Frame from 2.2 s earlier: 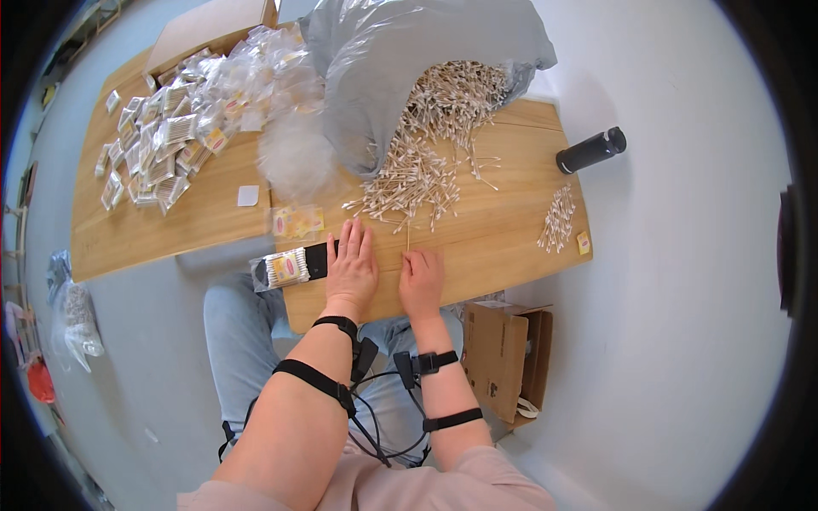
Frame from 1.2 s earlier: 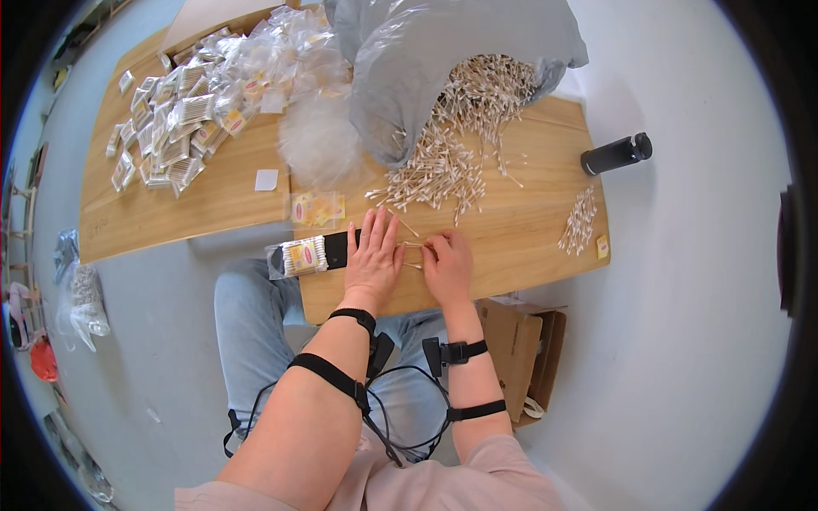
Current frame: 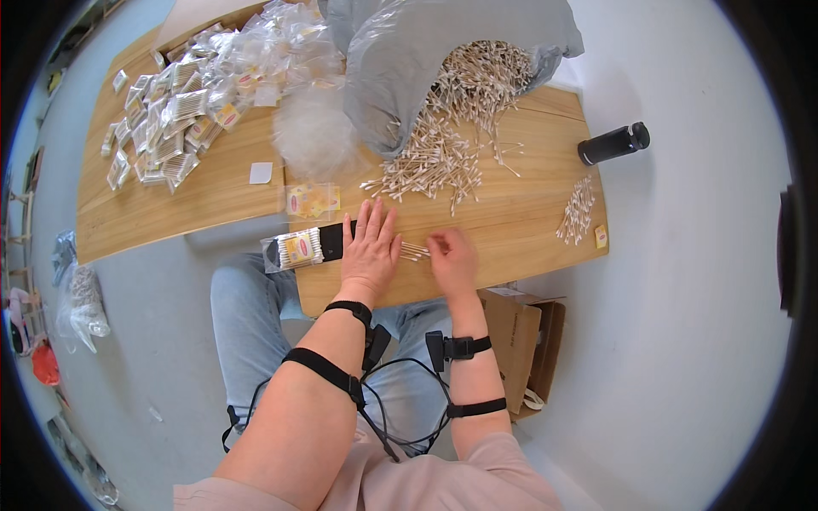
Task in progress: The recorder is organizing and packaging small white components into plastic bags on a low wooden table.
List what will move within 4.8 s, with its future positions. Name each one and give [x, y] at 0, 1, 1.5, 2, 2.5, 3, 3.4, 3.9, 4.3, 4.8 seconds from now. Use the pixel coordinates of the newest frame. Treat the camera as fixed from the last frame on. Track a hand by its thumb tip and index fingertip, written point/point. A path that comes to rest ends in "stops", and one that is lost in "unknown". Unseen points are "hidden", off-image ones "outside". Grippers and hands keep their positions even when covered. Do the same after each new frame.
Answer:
left hand: [399, 237]/[392, 209] [400, 238]/[392, 209] [396, 235]/[390, 208] [401, 243]/[403, 215] [402, 243]/[400, 217] [406, 247]/[406, 232] [403, 243]/[396, 218] [405, 242]/[394, 211] [405, 243]/[395, 210] [406, 243]/[402, 214]
right hand: [432, 239]/[437, 236] [432, 229]/[438, 225] [427, 227]/[437, 225] [446, 233]/[451, 231] [456, 202]/[470, 197] [464, 219]/[469, 220] [458, 234]/[463, 233] [436, 237]/[439, 234] [439, 223]/[443, 220] [461, 218]/[468, 216]

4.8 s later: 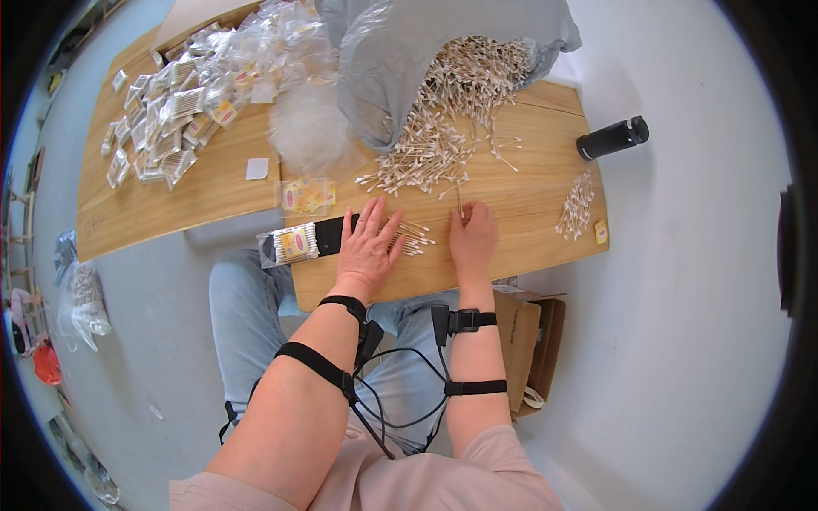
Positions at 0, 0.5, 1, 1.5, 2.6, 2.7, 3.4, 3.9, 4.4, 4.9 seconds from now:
bunch of cotton swabs: [412, 236] [409, 236] [411, 235] [409, 231] [403, 230] [403, 230] [392, 227] stops
left hand: [402, 238]/[398, 210] [401, 238]/[396, 213] [403, 239]/[397, 209] [403, 240]/[397, 208] [403, 239]/[398, 208] [403, 239]/[398, 208] [388, 245]/[381, 210] stops
right hand: [457, 213]/[465, 211] [432, 229]/[436, 229] [430, 221]/[434, 215] [434, 224]/[436, 223] [399, 250]/[415, 222] [399, 249]/[415, 221] [394, 244]/[410, 214] [394, 247]/[402, 213] [389, 243]/[399, 207] [387, 247]/[395, 213]

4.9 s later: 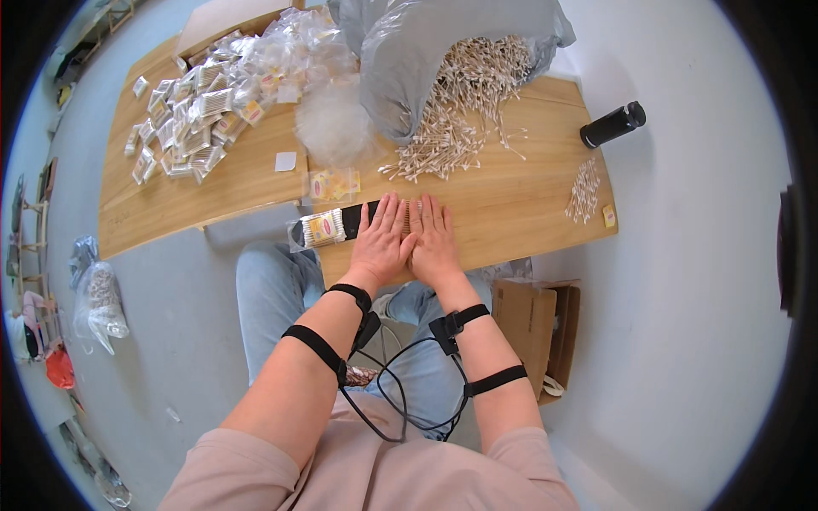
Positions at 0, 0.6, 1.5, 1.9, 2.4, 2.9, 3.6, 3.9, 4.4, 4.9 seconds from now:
right hand: [408, 233]/[415, 201] [416, 230]/[421, 199] [358, 235]/[346, 224] [358, 235]/[347, 224] [361, 235]/[355, 227] [362, 237]/[351, 223] [390, 206]/[379, 202] [447, 246]/[434, 246] [425, 302]/[433, 301] [421, 299]/[423, 294]

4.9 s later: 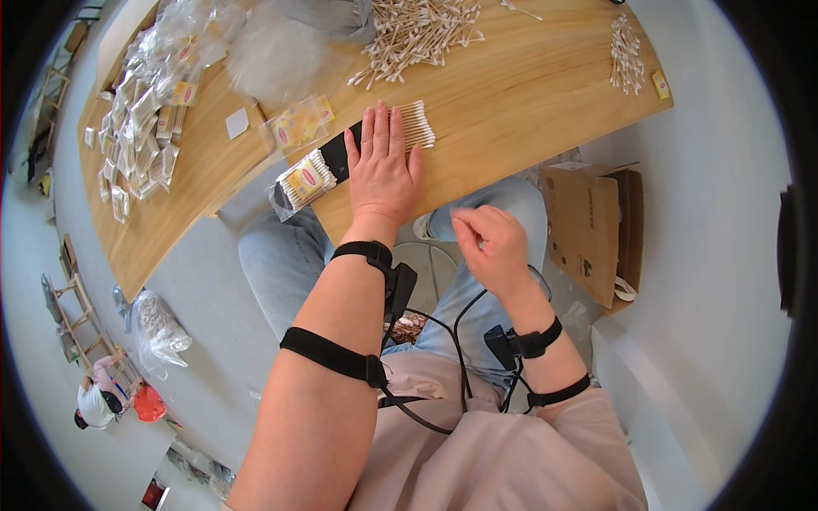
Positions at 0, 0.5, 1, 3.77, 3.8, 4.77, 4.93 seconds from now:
right hand: [454, 228]/[455, 221] [450, 159]/[441, 146] [452, 152]/[442, 142] [438, 136]/[430, 117] [438, 134]/[430, 116] [421, 153]/[418, 113] [415, 146]/[413, 106]

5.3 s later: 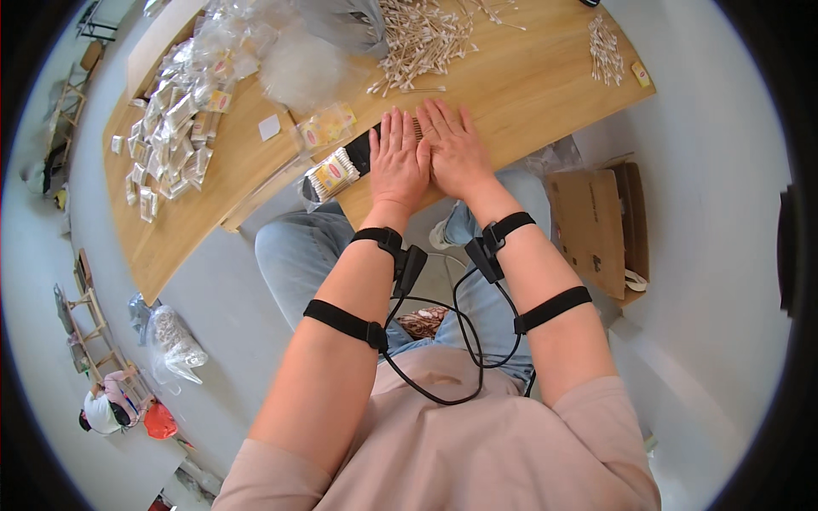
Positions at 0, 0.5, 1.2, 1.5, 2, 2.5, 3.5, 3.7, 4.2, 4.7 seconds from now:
clear swab bag with yellow label: [330, 176] [330, 176] [330, 176] [336, 172] [341, 170] stops
left hand: [427, 144]/[405, 115] [358, 165]/[325, 134] [353, 176]/[332, 145] [355, 189]/[345, 158] [348, 184]/[341, 174] [349, 182]/[343, 178] [346, 182]/[335, 161] [349, 184]/[342, 165] [350, 184]/[337, 156] [358, 181]/[337, 145]

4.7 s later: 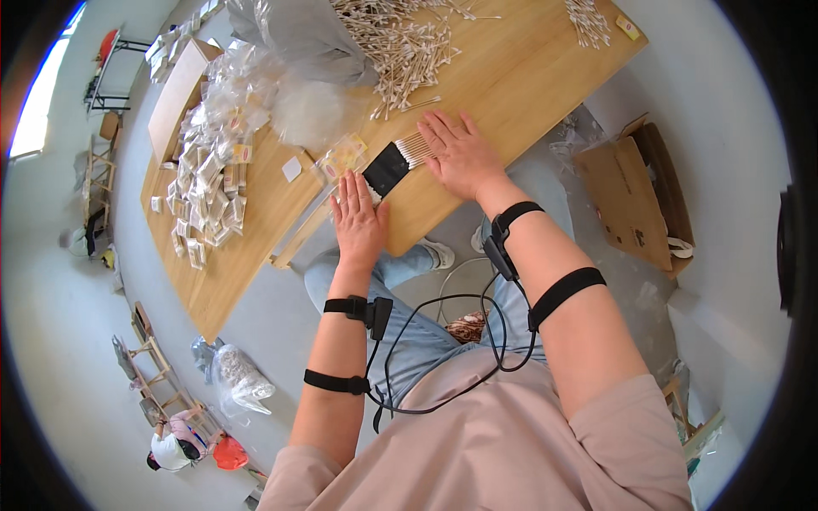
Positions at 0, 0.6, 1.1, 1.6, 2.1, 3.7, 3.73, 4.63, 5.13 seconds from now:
bunch of cotton swabs: [415, 149] [416, 151] [413, 151] [387, 176] [377, 185] [365, 200] [365, 200] hidden hidden
clear swab bag with yellow label: [362, 193] [351, 206] [354, 203] [364, 200] [364, 204] [363, 205] [362, 205] [359, 201] [354, 200]
left hand: [384, 203]/[357, 173] [406, 194]/[372, 169] [325, 208]/[319, 205] [334, 190]/[345, 200] [333, 194]/[347, 202] [328, 194]/[349, 206] [327, 194]/[348, 205] [324, 191]/[344, 197] [311, 200]/[324, 213]
right hand: [428, 158]/[423, 123] [430, 159]/[425, 122] [426, 158]/[420, 122] [404, 180]/[389, 150] [397, 188]/[379, 158] [384, 218]/[375, 172] [382, 218]/[374, 172] unknown

